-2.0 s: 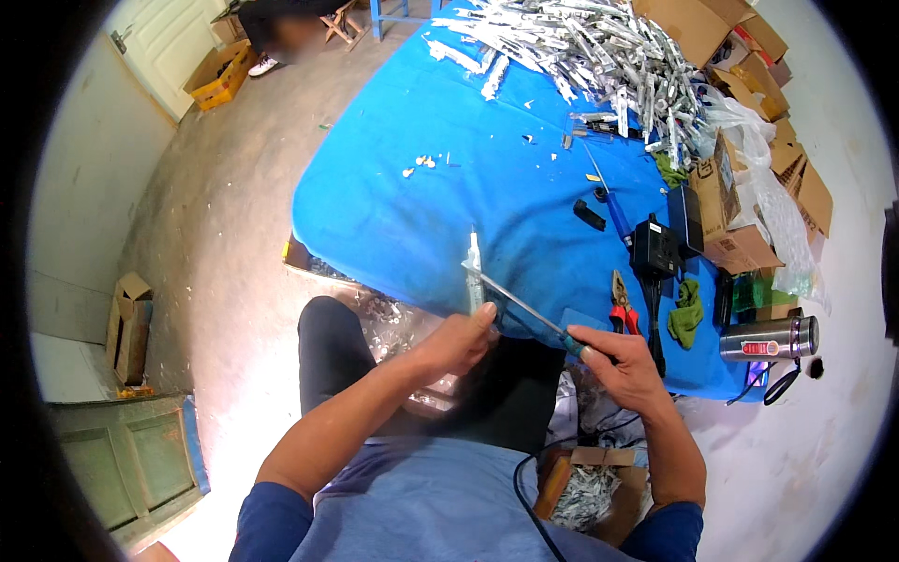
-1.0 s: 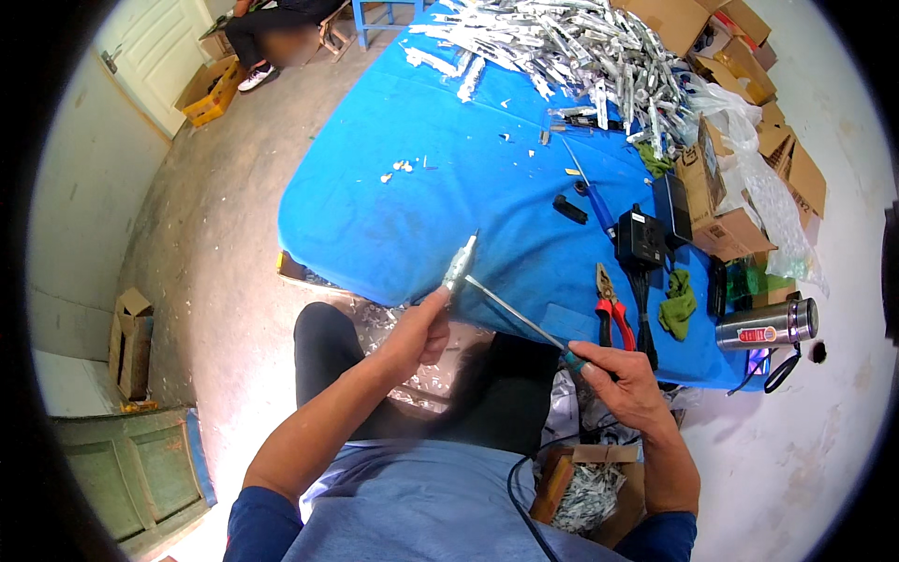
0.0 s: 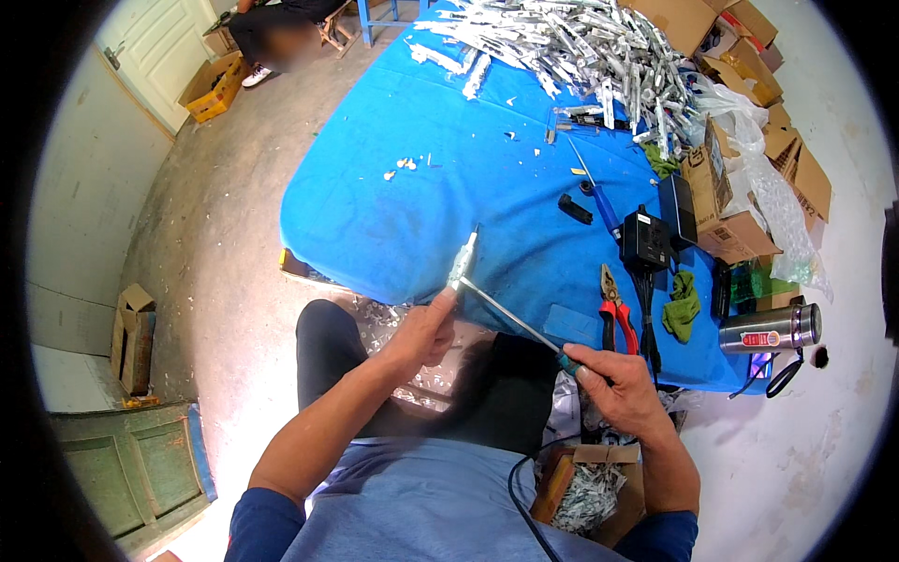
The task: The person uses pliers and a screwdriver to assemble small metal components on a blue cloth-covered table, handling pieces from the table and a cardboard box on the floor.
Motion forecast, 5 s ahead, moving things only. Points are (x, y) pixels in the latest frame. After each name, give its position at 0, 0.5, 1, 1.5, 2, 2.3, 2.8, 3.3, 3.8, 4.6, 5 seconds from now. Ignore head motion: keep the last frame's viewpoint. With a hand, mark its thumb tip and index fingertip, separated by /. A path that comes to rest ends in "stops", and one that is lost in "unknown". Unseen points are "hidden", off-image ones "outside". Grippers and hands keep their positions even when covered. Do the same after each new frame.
green-handled screwdriver: (541, 339) (538, 335) (539, 334) (534, 333) (534, 332) (533, 334) (542, 315) (541, 322) (540, 309) (515, 337) (514, 328)
slim silver metal component: (459, 268) (456, 264) (455, 264) (449, 264) (447, 263) (450, 264) (450, 265) (450, 266) (445, 268) stops
left hand: (447, 289)/(427, 331) (450, 286)/(431, 333) (456, 289)/(435, 332) (455, 284)/(435, 330) (454, 282)/(434, 328) (461, 285)/(438, 328) (462, 288)/(445, 338) (461, 291)/(434, 327) (456, 291)/(429, 330) (416, 274)/(396, 317) (414, 273)/(396, 318)
right hand: (582, 373)/(572, 347) (578, 374)/(568, 347) (580, 373)/(568, 345) (572, 371)/(563, 344) (567, 364)/(557, 335) (560, 367)/(550, 338) (580, 333)/(563, 320) (580, 352)/(568, 326) (583, 325)/(565, 308) (546, 372)/(540, 341) (549, 364)/(539, 333)

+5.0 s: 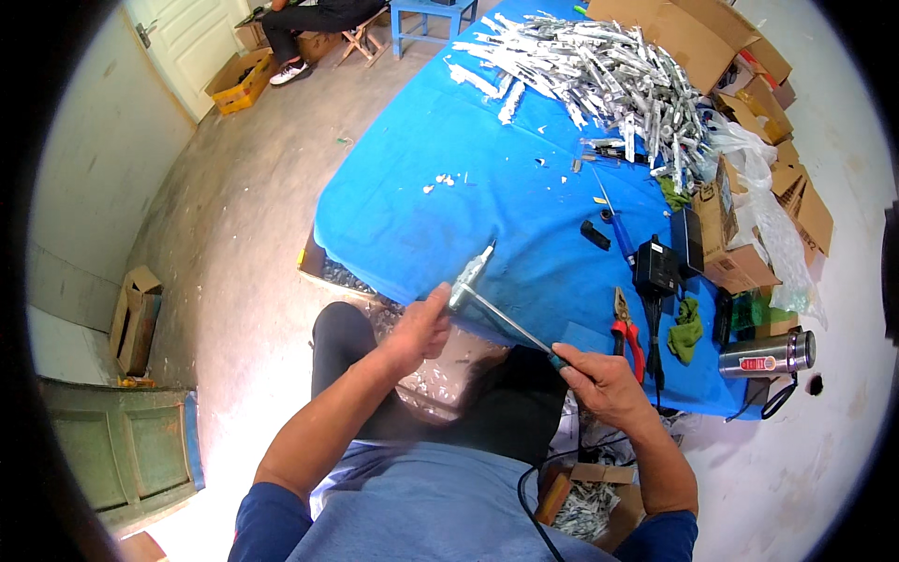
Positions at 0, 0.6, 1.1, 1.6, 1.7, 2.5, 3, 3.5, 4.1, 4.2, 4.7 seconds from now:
green-handled screwdriver: (535, 340) (534, 340) (536, 340) (538, 338) (537, 338) (591, 319) (534, 299) (508, 362) (496, 388) (549, 343) (573, 368)
slim silver metal component: (468, 278) (465, 278) (463, 284) (462, 285) (463, 284) (469, 287) (508, 326) (517, 413) (524, 431) (524, 403) (492, 303)
left hand: (444, 283)/(423, 324) (444, 283)/(422, 324) (439, 283)/(421, 321) (440, 282)/(423, 320) (441, 281)/(425, 319) (446, 287)/(431, 320) (491, 341)/(474, 378) (443, 362)/(442, 401) (491, 429)/(468, 442) (485, 408)/(465, 427) (465, 311)/(462, 340)
right hand: (565, 374)/(558, 345) (560, 375)/(554, 347) (566, 370)/(557, 343) (565, 365)/(555, 339) (565, 370)/(557, 340) (595, 359)/(596, 334) (501, 348)/(513, 329) (533, 424)/(520, 400) (532, 425)/(524, 408) (549, 382)/(544, 371) (581, 409)/(585, 378)

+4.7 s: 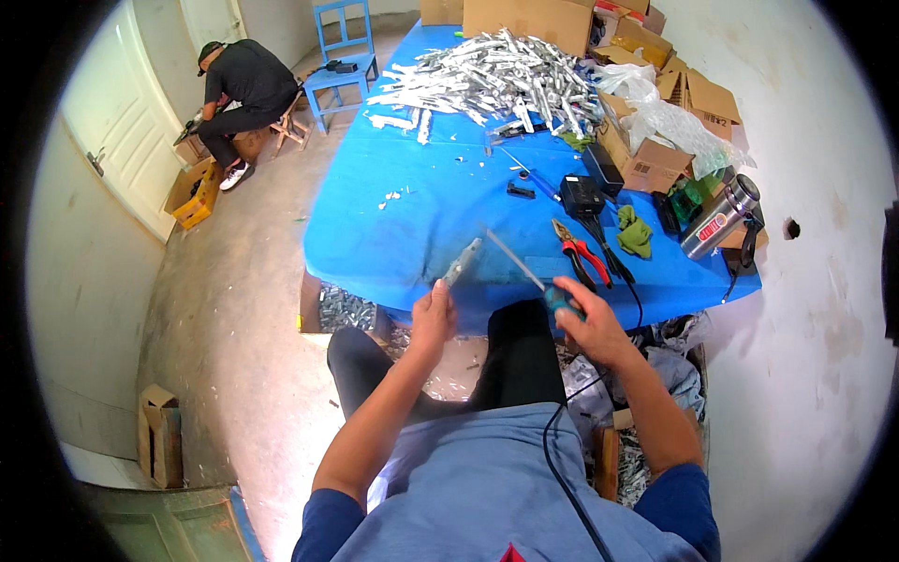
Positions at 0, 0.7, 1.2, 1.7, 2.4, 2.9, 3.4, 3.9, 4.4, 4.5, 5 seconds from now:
green-handled screwdriver: (538, 282) (527, 317) (528, 315) (528, 315) (534, 307) (539, 292) (540, 284) (537, 287) (537, 269) stops
left hand: (439, 279)/(447, 306) (450, 285)/(456, 312) (454, 286)/(459, 309) (464, 281)/(459, 308) (462, 277)/(451, 306) (464, 277)/(455, 307) stops
right hand: (560, 310)/(554, 290) (552, 345)/(547, 322) (553, 342)/(547, 321) (554, 341)/(545, 321) (561, 327)/(550, 309) (568, 306)/(553, 293) (570, 298)/(552, 284) (565, 303)/(548, 287) (569, 274)/(548, 265) stops

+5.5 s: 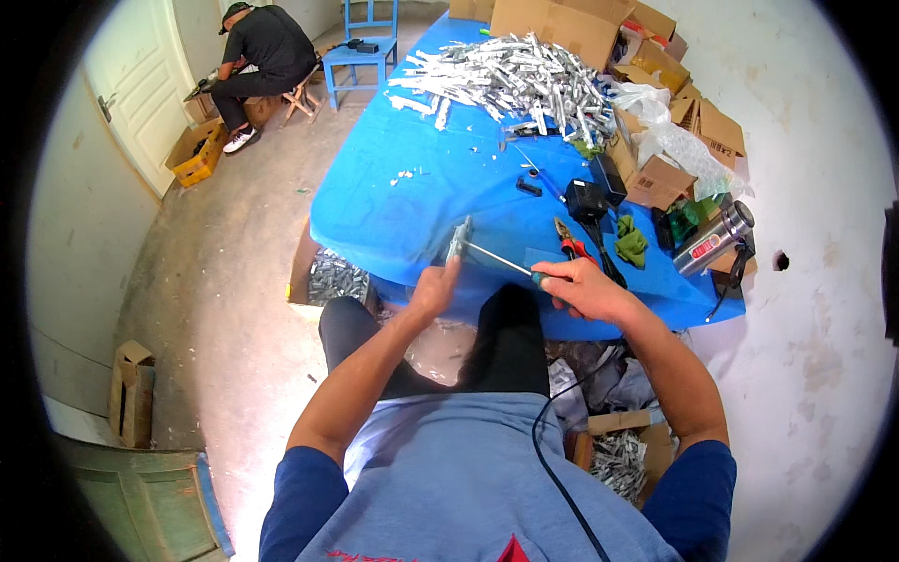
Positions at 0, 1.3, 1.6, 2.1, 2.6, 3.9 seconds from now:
green-handled screwdriver: (524, 270) (515, 270) (529, 272) (526, 254) (503, 291) (509, 284)
left hand: (457, 257)/(448, 290) (450, 255)/(443, 290) (458, 267)/(446, 297) (455, 262)/(444, 289) (452, 256)/(439, 286) (440, 247)/(435, 276)
right hand: (546, 282)/(532, 271) (536, 285)/(526, 269) (555, 285)/(541, 274) (549, 262)/(534, 254) (518, 321)/(518, 296) (532, 303)/(518, 287)

